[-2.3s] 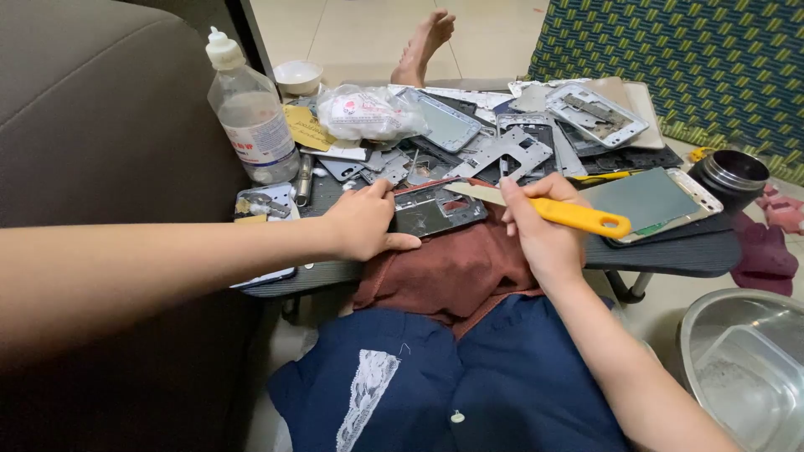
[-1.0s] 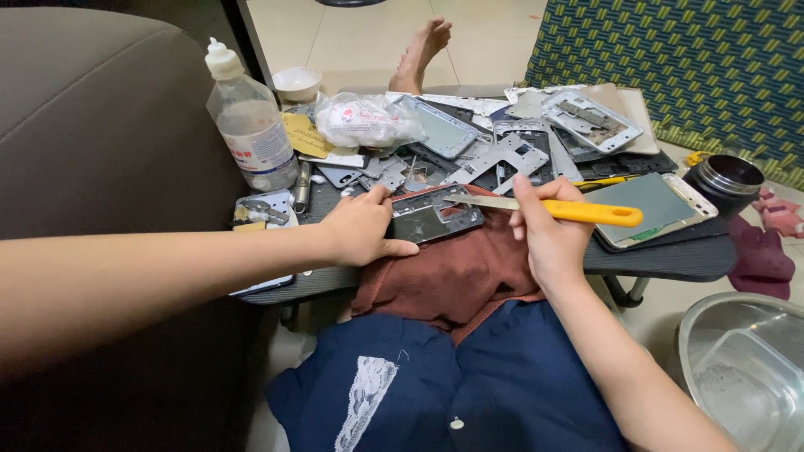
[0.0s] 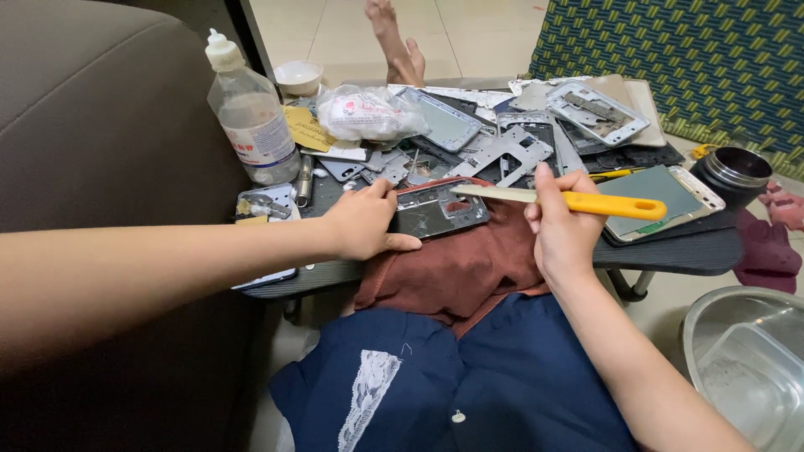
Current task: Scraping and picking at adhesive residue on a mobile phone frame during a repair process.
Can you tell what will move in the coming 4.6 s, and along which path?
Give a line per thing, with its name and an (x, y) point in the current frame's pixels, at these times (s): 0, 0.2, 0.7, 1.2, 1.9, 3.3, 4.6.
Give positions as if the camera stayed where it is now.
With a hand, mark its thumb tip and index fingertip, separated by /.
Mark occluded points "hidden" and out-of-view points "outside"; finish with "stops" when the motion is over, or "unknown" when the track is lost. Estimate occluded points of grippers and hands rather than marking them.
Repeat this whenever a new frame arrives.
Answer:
right hand: (544, 164)/(546, 190) (530, 169)/(536, 189) (529, 169)/(535, 192) (527, 169)/(532, 191) (533, 163)/(537, 187) (532, 162)/(535, 187) (539, 163)/(540, 190)

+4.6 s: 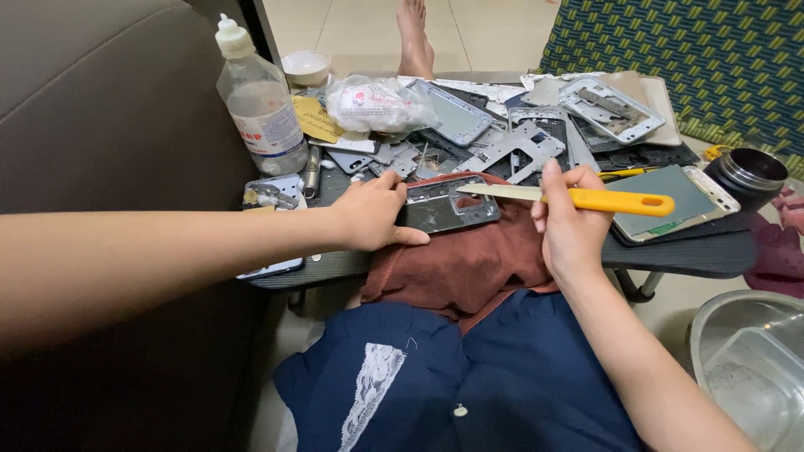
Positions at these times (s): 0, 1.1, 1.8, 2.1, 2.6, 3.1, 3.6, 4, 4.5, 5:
right hand: (553, 160)/(552, 188) (548, 162)/(549, 188) (547, 159)/(541, 172) (559, 151)/(539, 180) (561, 153)/(540, 195) (556, 154)/(539, 194) (553, 157)/(534, 188) (538, 169)/(542, 157) (541, 164)/(536, 184) (555, 158)/(546, 193)

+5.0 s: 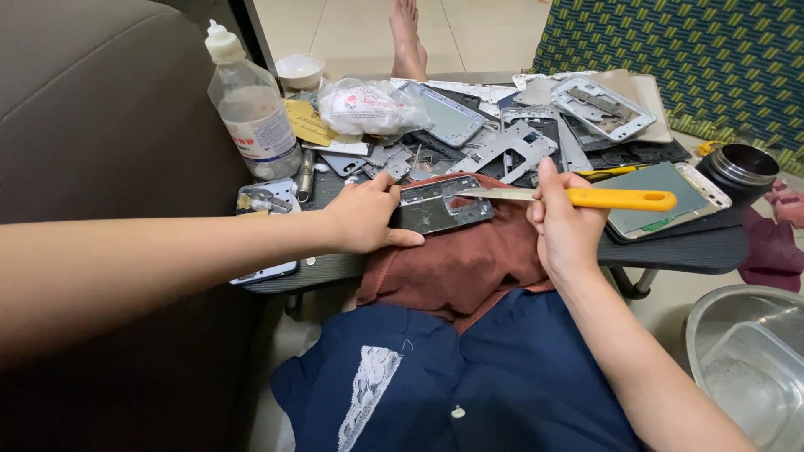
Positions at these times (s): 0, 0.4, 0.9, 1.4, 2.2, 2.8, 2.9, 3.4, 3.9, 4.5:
left hand: (422, 242)/(394, 194) (421, 242)/(395, 194) (422, 242)/(395, 194) (423, 241)/(394, 194) (421, 242)/(396, 193) (403, 238)/(377, 186) (382, 237)/(359, 184) (347, 260)/(342, 214) (341, 267)/(344, 225) (407, 233)/(384, 180)

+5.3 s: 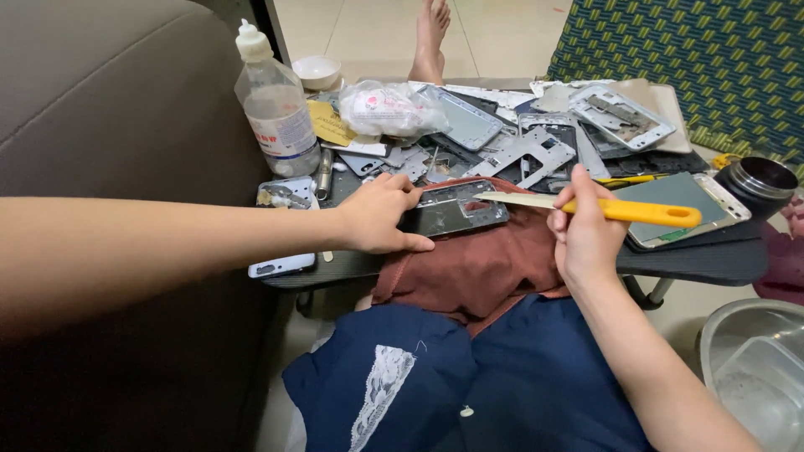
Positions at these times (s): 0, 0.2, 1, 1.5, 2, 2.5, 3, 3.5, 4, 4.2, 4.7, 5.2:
right hand: (583, 165)/(561, 202) (572, 163)/(554, 199) (574, 162)/(556, 202) (580, 164)/(557, 203) (566, 163)/(552, 201) (574, 157)/(558, 200) (563, 162)/(549, 203) (568, 163)/(554, 204) (566, 164)/(553, 202) stops

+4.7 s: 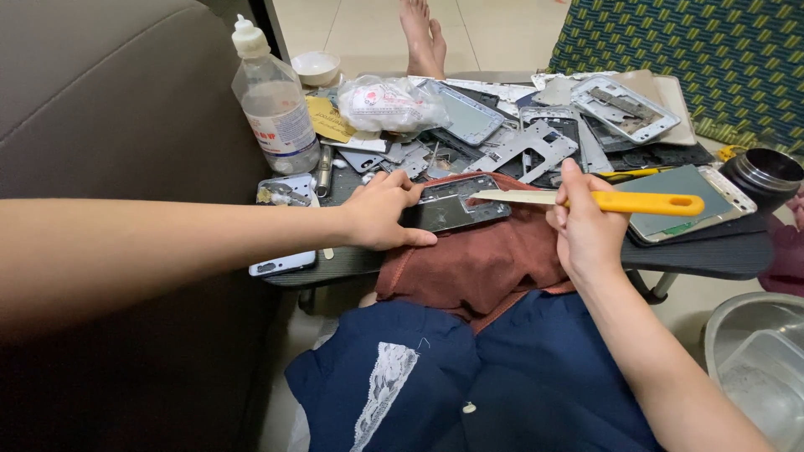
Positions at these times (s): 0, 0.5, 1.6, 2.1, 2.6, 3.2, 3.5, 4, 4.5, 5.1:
yellow-handled knife: (589, 200) (585, 199) (581, 200) (589, 201) (582, 198) (579, 201) (580, 202) (578, 204) (573, 202) (572, 201)
right hand: (568, 157)/(558, 198) (563, 157)/(555, 196) (562, 160)/(552, 198) (571, 158)/(560, 200) (560, 158)/(552, 199) (558, 161)/(549, 199) (559, 161)/(550, 201) (557, 163)/(547, 202) (551, 166)/(543, 201) (546, 165)/(540, 202)

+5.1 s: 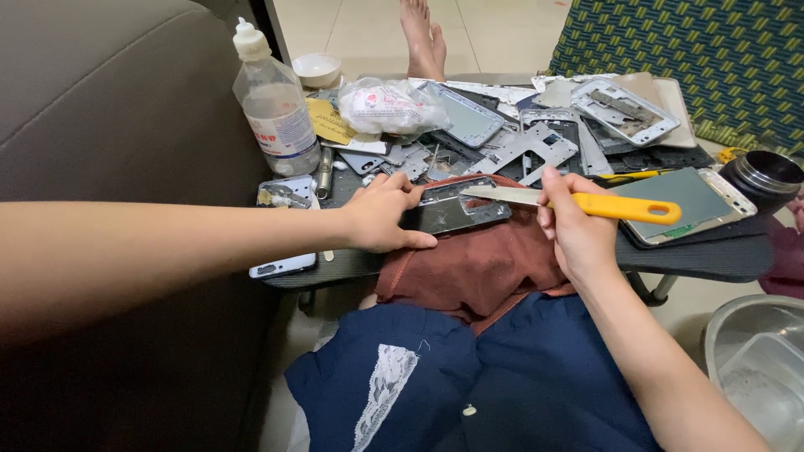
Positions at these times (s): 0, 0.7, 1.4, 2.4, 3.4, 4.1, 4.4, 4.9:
yellow-handled knife: (573, 202) (589, 196) (584, 190) (589, 194) stops
black phone frame: (446, 208) (448, 207) (445, 190) (440, 199) (438, 195) (437, 205) stops
left hand: (436, 243)/(421, 191) (424, 236)/(422, 186) (387, 203)/(397, 176) (384, 233)/(393, 187) (375, 200)/(394, 180) (373, 213)/(392, 189) (362, 230)/(385, 195) (342, 261)/(368, 216)
right hand: (547, 167)/(541, 204) (572, 158)/(558, 195) (567, 155)/(553, 189) (575, 156)/(561, 192) (575, 155)/(562, 191) (572, 160)/(559, 196) (580, 161)/(569, 182) (577, 164)/(568, 189)

